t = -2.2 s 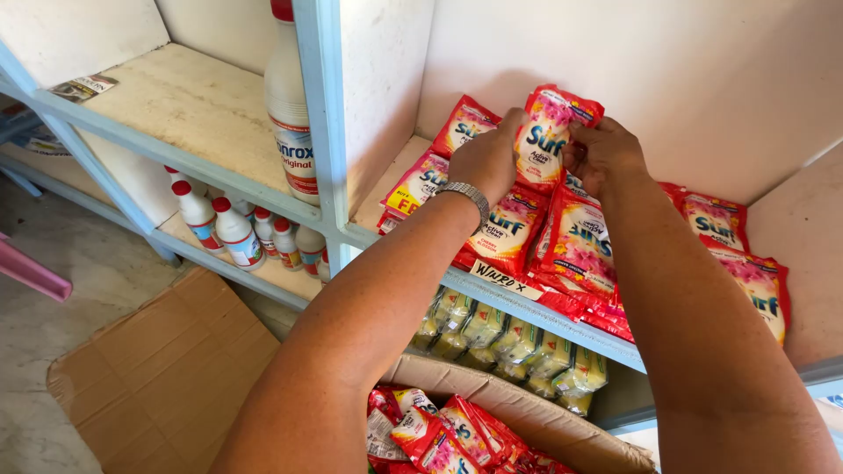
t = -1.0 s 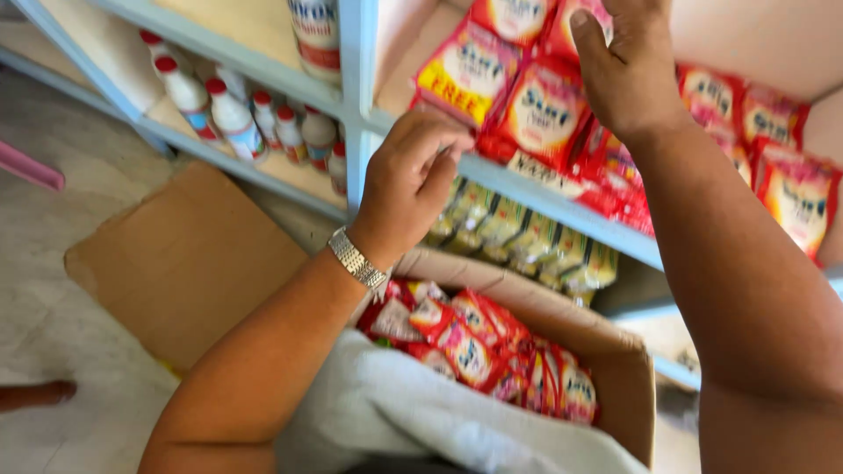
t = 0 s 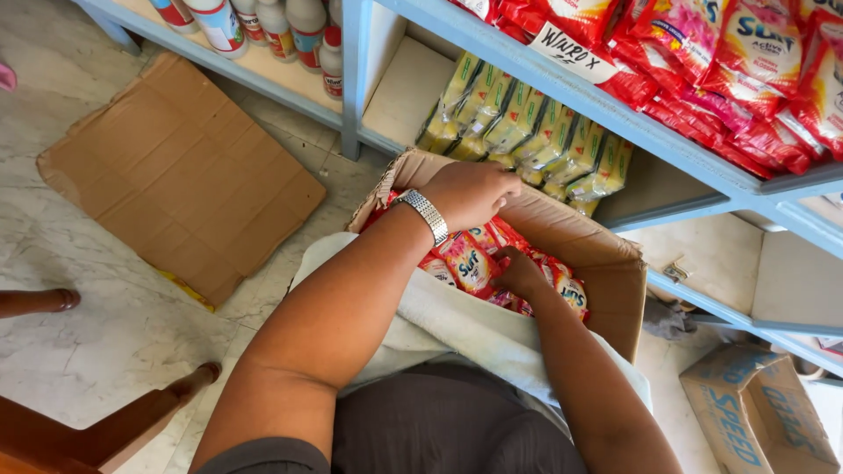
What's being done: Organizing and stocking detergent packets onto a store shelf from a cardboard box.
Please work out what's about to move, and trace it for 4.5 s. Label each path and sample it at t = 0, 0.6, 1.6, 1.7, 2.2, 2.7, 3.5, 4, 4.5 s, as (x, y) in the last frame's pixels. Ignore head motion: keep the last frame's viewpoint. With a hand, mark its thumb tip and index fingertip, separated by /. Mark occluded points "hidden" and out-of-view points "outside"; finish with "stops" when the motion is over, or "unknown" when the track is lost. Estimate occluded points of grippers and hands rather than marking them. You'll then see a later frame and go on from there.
strip of red Surf detergent packets: (468, 262) (486, 244) (551, 234) (555, 239) (569, 232) (574, 239) (544, 222) (560, 228) (569, 231)
left hand: (502, 203)/(510, 195) (490, 213)/(504, 201) (524, 219)/(547, 191) (533, 225)/(562, 196) (558, 221)/(584, 194) (563, 247)/(587, 201) (541, 210)/(547, 197) (552, 236)/(560, 211) (563, 225)/(553, 208)
right hand: (493, 285)/(497, 258) (509, 246)/(507, 235) (605, 230)/(603, 224) (613, 235)/(612, 228) (607, 238)/(619, 211) (604, 238)/(612, 199) (566, 250)/(575, 203) (578, 235)/(584, 225) (547, 254)/(557, 222)

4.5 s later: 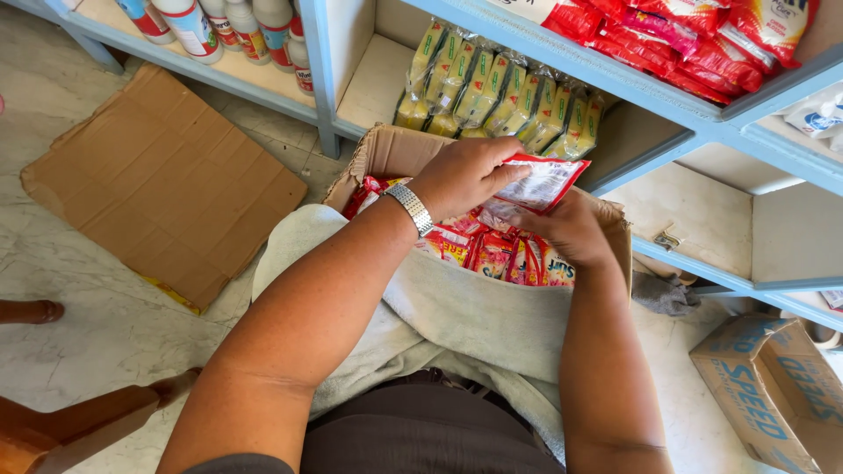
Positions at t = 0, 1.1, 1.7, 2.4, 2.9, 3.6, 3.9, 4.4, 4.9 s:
strip of red Surf detergent packets: (537, 184) (500, 173) (504, 208) (540, 207) (547, 209) (529, 213) (519, 195) (531, 194) (524, 203)
left hand: (525, 172)/(515, 161) (494, 138)/(493, 128) (524, 164)/(529, 146) (502, 216)/(530, 203) (492, 216)/(511, 207) (524, 196)/(524, 194) (513, 171)/(505, 180) (529, 176)/(533, 172) (526, 182)/(517, 176)
right hand: (520, 211)/(525, 179) (496, 213)/(478, 206) (502, 204)/(475, 197) (579, 190)/(543, 176) (610, 194)/(573, 170) (585, 194)/(549, 179) (560, 199)/(529, 186) (543, 205)/(541, 182) (509, 218)/(511, 194)

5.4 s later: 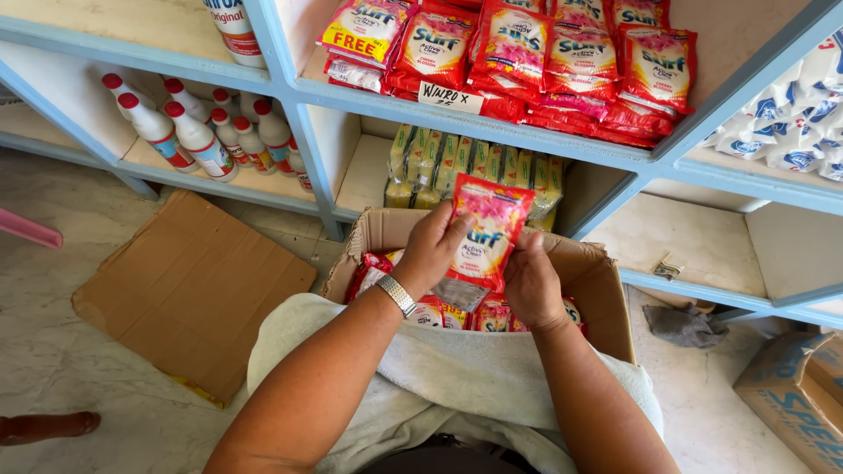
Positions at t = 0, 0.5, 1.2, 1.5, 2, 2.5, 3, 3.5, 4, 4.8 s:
strip of red Surf detergent packets: (485, 234) (436, 207) (493, 255) (495, 254) (505, 261) (522, 259) (498, 268) (476, 264) (448, 244) (459, 253)
left hand: (472, 217)/(470, 217) (415, 186)/(426, 186) (477, 247)/(475, 243) (485, 247)/(486, 233) (480, 242)/(472, 218) (497, 255)/(486, 244) (483, 242)/(482, 232) (469, 227)/(466, 218) (431, 202)/(437, 196) (450, 222)/(438, 199)
right hand: (531, 233)/(490, 227) (502, 246)/(479, 282) (526, 255)/(502, 231) (541, 256)/(508, 230) (516, 248)/(513, 238) (554, 234)/(530, 228) (508, 245)/(503, 240) (491, 245)/(482, 232) (456, 285)/(459, 241) (469, 275)/(466, 242)

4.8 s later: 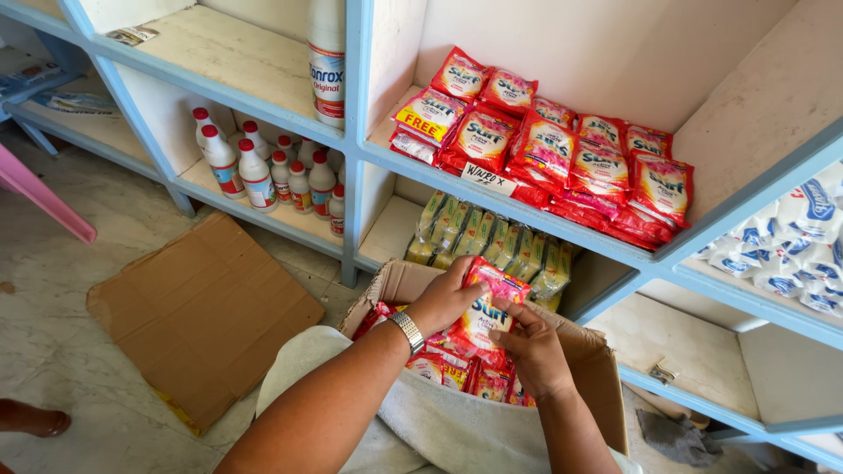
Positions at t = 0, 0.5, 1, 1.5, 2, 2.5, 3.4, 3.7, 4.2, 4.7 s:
strip of red Surf detergent packets: (487, 312) (484, 314) (450, 185) (449, 85) (441, 116) (448, 112) stops
left hand: (484, 282)/(476, 261) (476, 299)/(481, 288) (425, 182)/(440, 153) (418, 79)/(430, 57) (423, 102)/(429, 94) (420, 112)/(427, 94) (468, 325)/(473, 321) (464, 327)/(466, 324) (463, 334)/(470, 327) (460, 333)/(471, 310)
right hand: (493, 334)/(494, 303) (502, 316)/(488, 292) (464, 215)/(456, 174) (458, 114)/(455, 77) (449, 115)/(451, 97) (455, 134)/(457, 106) (452, 384)/(456, 355) (452, 368)/(452, 366) (441, 364)/(446, 368) (465, 332)/(469, 332)

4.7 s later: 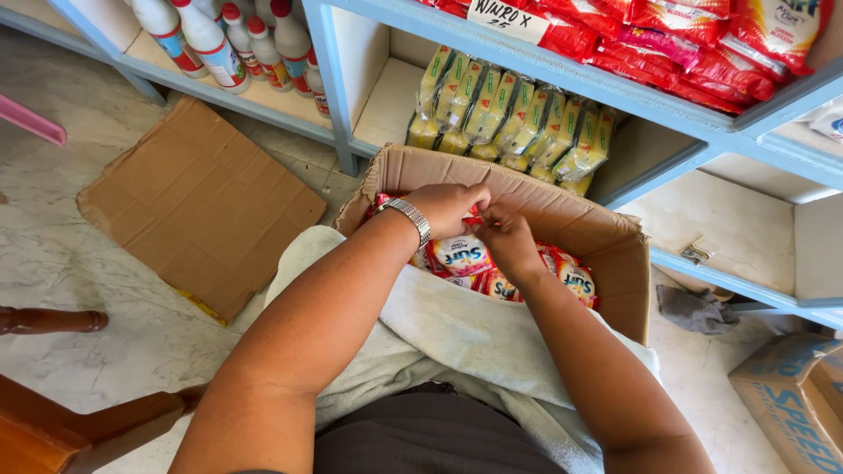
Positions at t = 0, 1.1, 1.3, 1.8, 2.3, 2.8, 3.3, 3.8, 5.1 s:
strip of red Surf detergent packets: (460, 246) (485, 239) (489, 225) (479, 215) (512, 224) (495, 217) (549, 203) (535, 195) (527, 222)
left hand: (467, 233)/(480, 206) (484, 211)/(487, 217) (488, 206)/(494, 205) (488, 199)/(500, 190) (496, 206)/(516, 198) (504, 194)/(523, 173) (505, 215)/(512, 186) (503, 228)/(501, 207) (511, 231)/(519, 207)

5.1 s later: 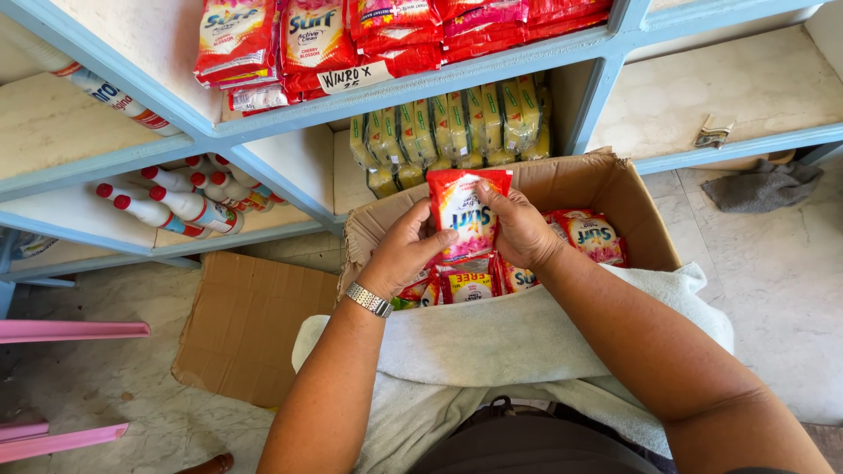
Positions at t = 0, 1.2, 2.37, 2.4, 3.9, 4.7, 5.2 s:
strip of red Surf detergent packets: (468, 215) (470, 211) (452, 191) (453, 190) (469, 197) (478, 207) (470, 196)
left hand: (455, 233)/(454, 206) (441, 224)/(425, 189) (447, 221)/(442, 191) (446, 221)/(442, 193) (461, 233)/(454, 204) (461, 236)/(457, 211) (455, 229)/(448, 205)
right hand: (480, 184)/(461, 186) (466, 222)/(456, 205) (463, 236)/(454, 175) (461, 234)/(454, 177) (464, 211)/(459, 192) (503, 177)/(465, 179) (514, 188)/(467, 174)

